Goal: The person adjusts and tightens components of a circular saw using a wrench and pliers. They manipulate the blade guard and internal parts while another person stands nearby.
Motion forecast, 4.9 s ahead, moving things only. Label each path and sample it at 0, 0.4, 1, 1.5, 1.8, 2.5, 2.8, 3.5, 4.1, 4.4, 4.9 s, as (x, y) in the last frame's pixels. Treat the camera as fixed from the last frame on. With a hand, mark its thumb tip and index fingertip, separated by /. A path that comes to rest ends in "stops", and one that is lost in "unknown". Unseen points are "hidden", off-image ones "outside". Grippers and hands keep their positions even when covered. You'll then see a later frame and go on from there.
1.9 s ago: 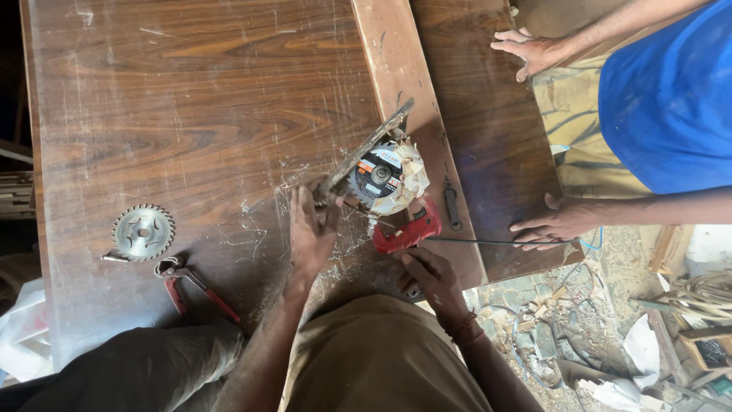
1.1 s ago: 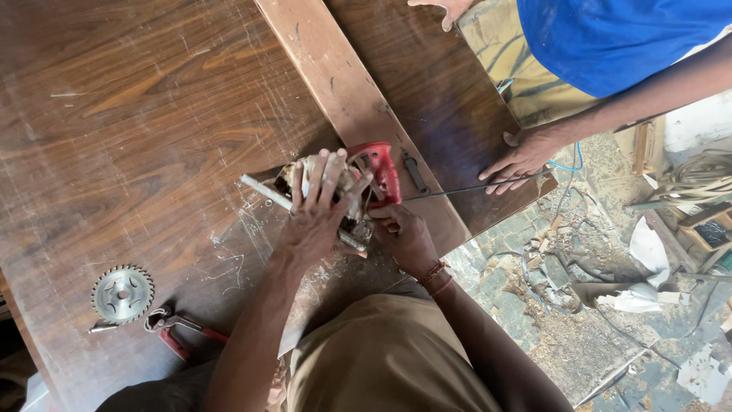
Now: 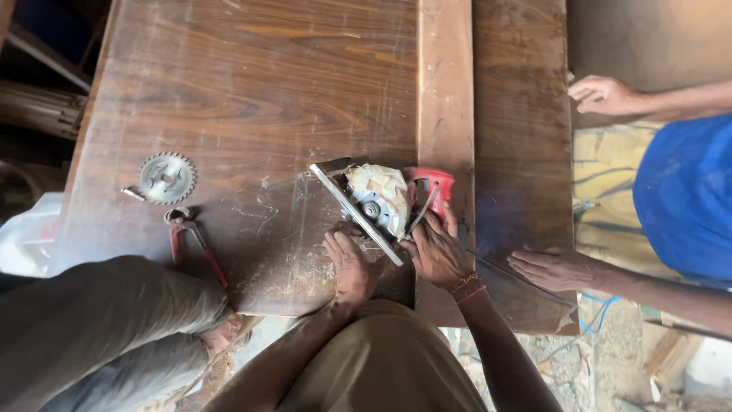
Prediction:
red circular saw with metal base plate: (383, 204) (385, 186) (404, 199) (400, 226) (397, 220) (393, 206) (395, 201) (392, 194) (385, 196) (385, 201) (392, 200)
left hand: (384, 260)/(336, 235) (388, 250)/(374, 217) (413, 244)/(403, 211) (407, 273)/(420, 245) (406, 229)/(409, 213) (411, 267)/(431, 249) (406, 269)/(418, 245) (407, 240)/(424, 221) (382, 233)/(399, 224) (388, 235)/(410, 224) (390, 215)/(410, 196)
right hand: (402, 242)/(408, 219) (403, 231)/(408, 208) (417, 247)/(424, 238) (422, 278)/(431, 260) (436, 259)/(417, 262) (432, 251)/(431, 239) (429, 246)/(429, 233) (420, 234)/(421, 228) (415, 222)/(401, 229) (418, 228)/(406, 238) (393, 230)/(400, 229)

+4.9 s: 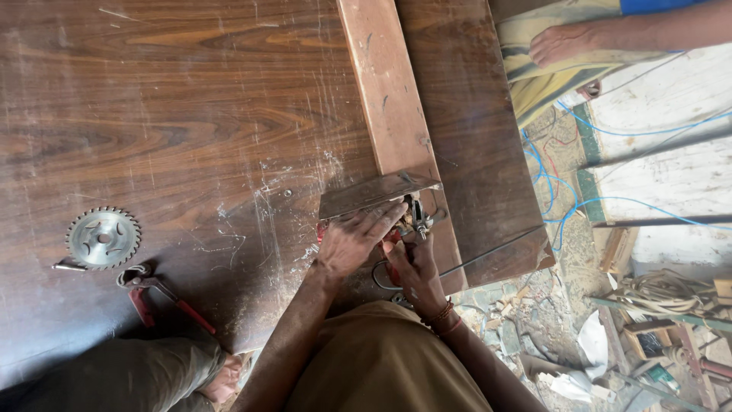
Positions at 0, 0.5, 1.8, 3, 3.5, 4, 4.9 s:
red circular saw with metal base plate: (380, 211) (338, 229) (334, 224) (335, 228) (335, 235) (333, 236) (326, 231)
left hand: (379, 225)/(399, 203) (361, 274)/(382, 249) (364, 236)/(364, 220) (360, 226)/(350, 216) (354, 233)/(346, 217) (357, 233)/(352, 222) (365, 229)/(364, 223)
right hand: (390, 244)/(395, 239) (372, 264)/(373, 233) (389, 242)/(379, 254) (389, 247)/(390, 254) (387, 256)/(394, 244) (395, 249)/(392, 251) (378, 261)/(383, 262)

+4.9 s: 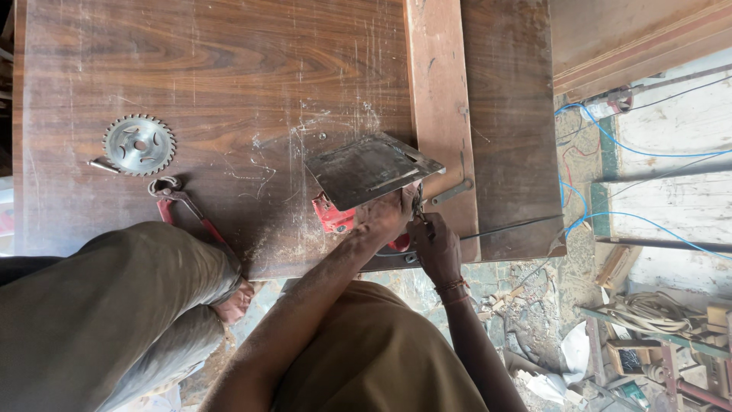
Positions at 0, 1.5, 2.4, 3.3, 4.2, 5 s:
right hand: (415, 221)/(418, 224) (430, 208)/(410, 219) (431, 205)/(418, 211) (438, 209)/(423, 208) (426, 205)/(414, 214) (442, 199)/(419, 212)

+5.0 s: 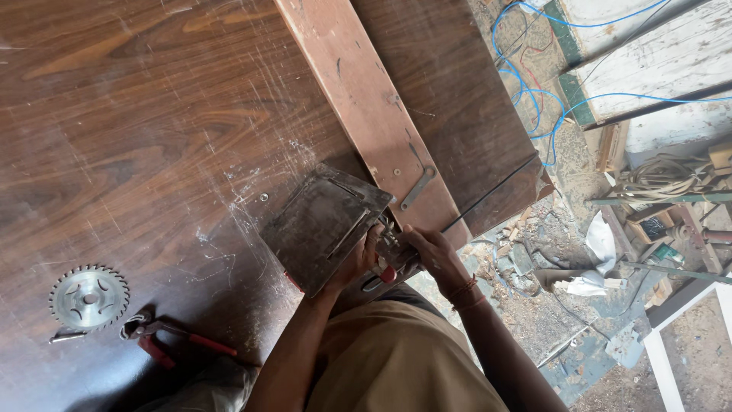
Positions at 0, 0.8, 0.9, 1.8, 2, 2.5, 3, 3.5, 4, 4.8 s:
red circular saw with metal base plate: (332, 233) (335, 229) (335, 229) (325, 232) (330, 227) (317, 218) (320, 216) (318, 219) (315, 225) (330, 221)
left hand: (382, 227)/(373, 220) (384, 229)/(374, 211) (384, 231)/(375, 211) (375, 226)/(372, 230) (370, 229)/(368, 225) (353, 220)/(356, 211) (350, 216)/(338, 215) (355, 223)/(346, 217) (354, 230)/(345, 211) (377, 219)/(372, 204)
right hand: (413, 227)/(398, 246) (399, 236)/(397, 243) (407, 229)/(398, 237) (402, 237)/(389, 248) (404, 236)/(390, 246) (384, 224)/(374, 250) (375, 232)/(381, 246) (372, 233)/(366, 249) (376, 241)/(385, 240) (379, 242)/(378, 234)

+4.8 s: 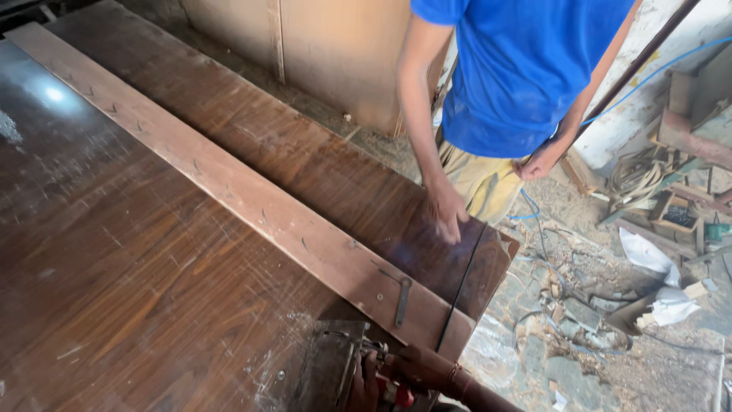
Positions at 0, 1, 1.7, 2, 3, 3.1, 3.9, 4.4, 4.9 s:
left hand: (381, 348)/(374, 336) (371, 334)/(368, 333) (368, 350)/(367, 351) (369, 350)/(362, 346) (365, 349)/(366, 354) stops
right hand: (393, 369)/(390, 361) (390, 339)/(390, 361) (385, 354)/(396, 368) (383, 359)/(398, 358) (383, 351)/(384, 370) (383, 353)/(386, 371) (387, 359)/(400, 374) (388, 351)/(388, 375) (384, 358)/(394, 373)

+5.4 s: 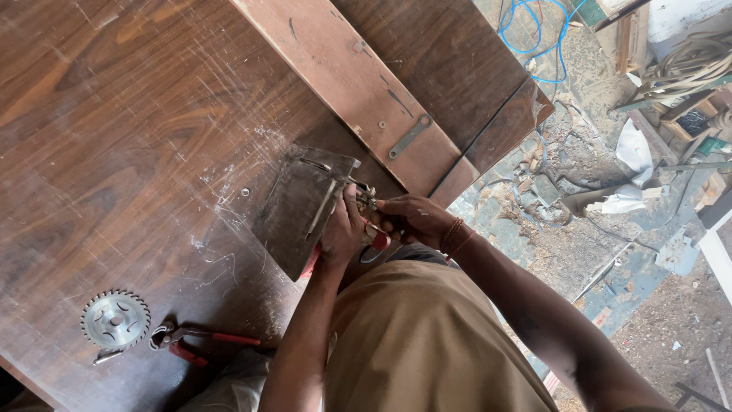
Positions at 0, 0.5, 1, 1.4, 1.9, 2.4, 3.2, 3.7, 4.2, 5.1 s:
flat metal wrench: (409, 136) (409, 136) (409, 136) (409, 136) (409, 136) (409, 136) (409, 136) (409, 136) (409, 136) (412, 157)
right hand: (379, 199)/(378, 222) (378, 212)/(388, 217) (387, 202)/(379, 221) (383, 205)/(385, 218) (383, 202)/(392, 225) (382, 199)/(382, 224) (381, 213)/(391, 218) (381, 214)/(392, 220) (379, 203)/(380, 227) (420, 162)/(417, 148)

